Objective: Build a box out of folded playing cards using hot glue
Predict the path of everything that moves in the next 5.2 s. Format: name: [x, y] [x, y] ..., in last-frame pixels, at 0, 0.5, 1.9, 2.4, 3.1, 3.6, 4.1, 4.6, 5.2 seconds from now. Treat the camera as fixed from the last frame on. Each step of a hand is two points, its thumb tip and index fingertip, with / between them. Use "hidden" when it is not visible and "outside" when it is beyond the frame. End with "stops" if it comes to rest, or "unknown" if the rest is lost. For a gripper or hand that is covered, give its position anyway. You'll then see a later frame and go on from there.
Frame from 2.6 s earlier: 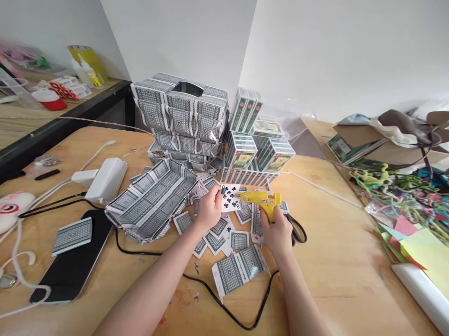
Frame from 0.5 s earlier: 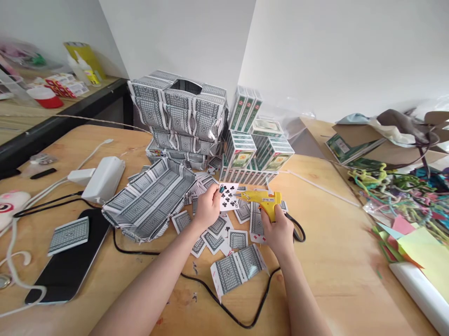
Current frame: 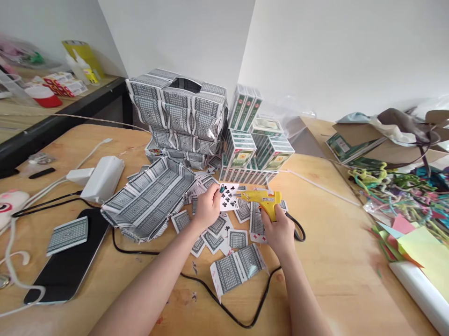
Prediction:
yellow hot glue gun: [265, 198] [264, 198] [254, 217] stops
small patterned card strip: hidden hidden [239, 188] [240, 189] [236, 193] [233, 192] [230, 191] [231, 191] [231, 198]
left hand: [220, 193]/[222, 195] [220, 194]/[222, 196] [213, 188]/[215, 193] [213, 188]/[215, 191] [217, 188]/[217, 194] [210, 182]/[221, 189] [224, 193]/[221, 184] [223, 193]/[219, 186] [227, 198]/[225, 201]
right hand: [264, 211]/[272, 220] [264, 211]/[270, 218] [249, 189]/[245, 189] [250, 190]/[247, 189] [239, 195]/[245, 201] [239, 192]/[242, 200] [235, 193]/[235, 204] [232, 198]/[233, 202] [240, 200]/[235, 203]

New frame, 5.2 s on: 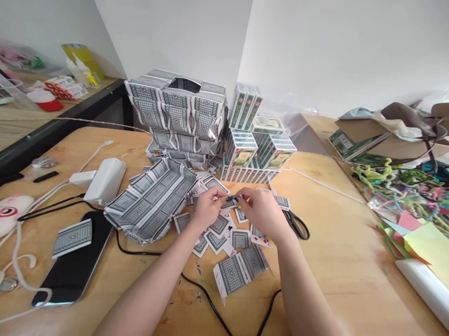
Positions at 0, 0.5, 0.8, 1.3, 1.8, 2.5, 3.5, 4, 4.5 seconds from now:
yellow hot glue gun: [257, 228] [257, 228] [257, 228] [257, 228] [257, 228] [269, 206] [312, 215] [312, 215] hidden
eight of clubs card piece: [228, 202] [228, 204] [227, 206] [231, 202] [221, 191] [220, 190] [222, 193] [227, 199] [234, 203]
small patterned card strip: [233, 198] [234, 199] [235, 199] [242, 195] [238, 190] stops
left hand: [229, 197]/[227, 200] [228, 198]/[228, 203] [231, 199]/[229, 204] [230, 197]/[230, 201] [219, 187]/[219, 187] [217, 188]/[219, 188] [225, 198]/[226, 204] [230, 202]/[228, 210] [238, 208]/[240, 214]
right hand: [242, 200]/[237, 202] [245, 202]/[238, 203] [245, 203]/[237, 197] [254, 197]/[243, 195] [280, 183]/[281, 166] [276, 221]/[279, 224] [316, 185]/[311, 178] unknown

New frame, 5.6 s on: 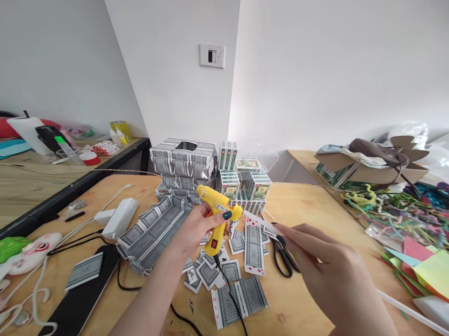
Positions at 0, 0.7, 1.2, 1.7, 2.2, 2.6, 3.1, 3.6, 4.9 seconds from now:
yellow hot glue gun: [218, 204] [216, 200] [222, 208] [224, 212] [235, 220] [230, 212] [226, 216] [220, 206] [262, 226]
long translucent glue stick: [337, 268] [328, 267] [316, 268] [335, 253] [325, 263] [317, 263] [317, 266] [285, 235] [341, 266]
left hand: [227, 216]/[227, 213] [223, 206]/[224, 210] [234, 221]/[229, 212] [240, 229]/[237, 217] [248, 235]/[247, 224] [241, 223]/[242, 222] [243, 232]/[242, 227] [231, 213]/[234, 213] [230, 230]/[224, 214]
right hand: [286, 239]/[271, 234] [270, 230]/[263, 233] [268, 228]/[261, 241] [272, 227]/[265, 231] [270, 232]/[261, 238] [265, 229]/[258, 234] [262, 232]/[255, 241] [238, 255]/[244, 254] [255, 230]/[255, 237]

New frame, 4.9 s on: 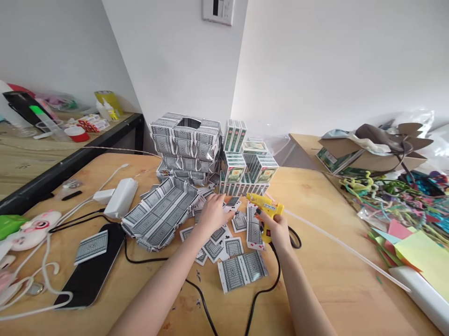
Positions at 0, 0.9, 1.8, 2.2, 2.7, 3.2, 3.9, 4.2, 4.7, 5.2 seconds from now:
yellow hot glue gun: [267, 208] [266, 210] [255, 214] [265, 214] [264, 219] [268, 213] [249, 221] [246, 222] [249, 222] [251, 221]
eight of clubs card piece: [228, 207] [219, 199] [222, 206] [234, 215] [232, 212] [224, 205] [225, 208] stops
long translucent glue stick: [344, 245] [318, 250] [321, 249] [314, 279] [306, 282] [308, 275] [320, 269] [315, 275] [320, 273] [322, 272]
left hand: [233, 211]/[227, 196] [225, 204]/[226, 191] [219, 200]/[221, 199] [233, 207]/[233, 216] [231, 206]/[228, 216] [222, 203]/[220, 209] [217, 204]/[217, 208] stops
right hand: [259, 211]/[258, 217] [258, 216]/[256, 214] [251, 221]/[249, 223] [252, 218]/[254, 217] [250, 221]/[252, 221] [258, 216]/[259, 216] [242, 227]/[245, 227] [243, 227]/[248, 234] [247, 230]/[254, 236] [249, 230]/[255, 235]

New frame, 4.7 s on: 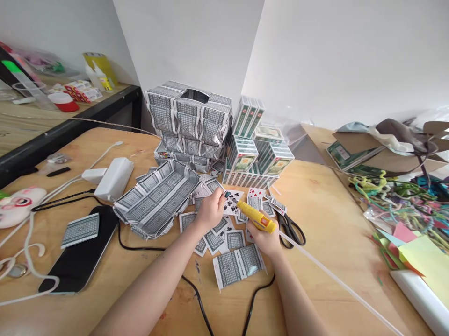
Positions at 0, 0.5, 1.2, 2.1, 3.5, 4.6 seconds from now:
yellow hot glue gun: [257, 217] [259, 216] [284, 205] [310, 218] [315, 220] [315, 220]
eight of clubs card piece: [232, 203] [231, 201] [225, 196] [227, 195] [227, 193] [231, 190]
long translucent glue stick: [339, 282] [341, 281] [339, 279] [368, 313] [367, 297] [367, 297]
left hand: [223, 197]/[223, 203] [222, 196]/[221, 202] [218, 192]/[215, 200] [219, 191]/[219, 197] [218, 192]/[220, 188] [230, 200]/[230, 201]
right hand: [251, 224]/[258, 230] [253, 223]/[260, 229] [271, 210]/[275, 213] [309, 219]/[311, 234] [250, 202]/[249, 202] [245, 204]/[241, 204]

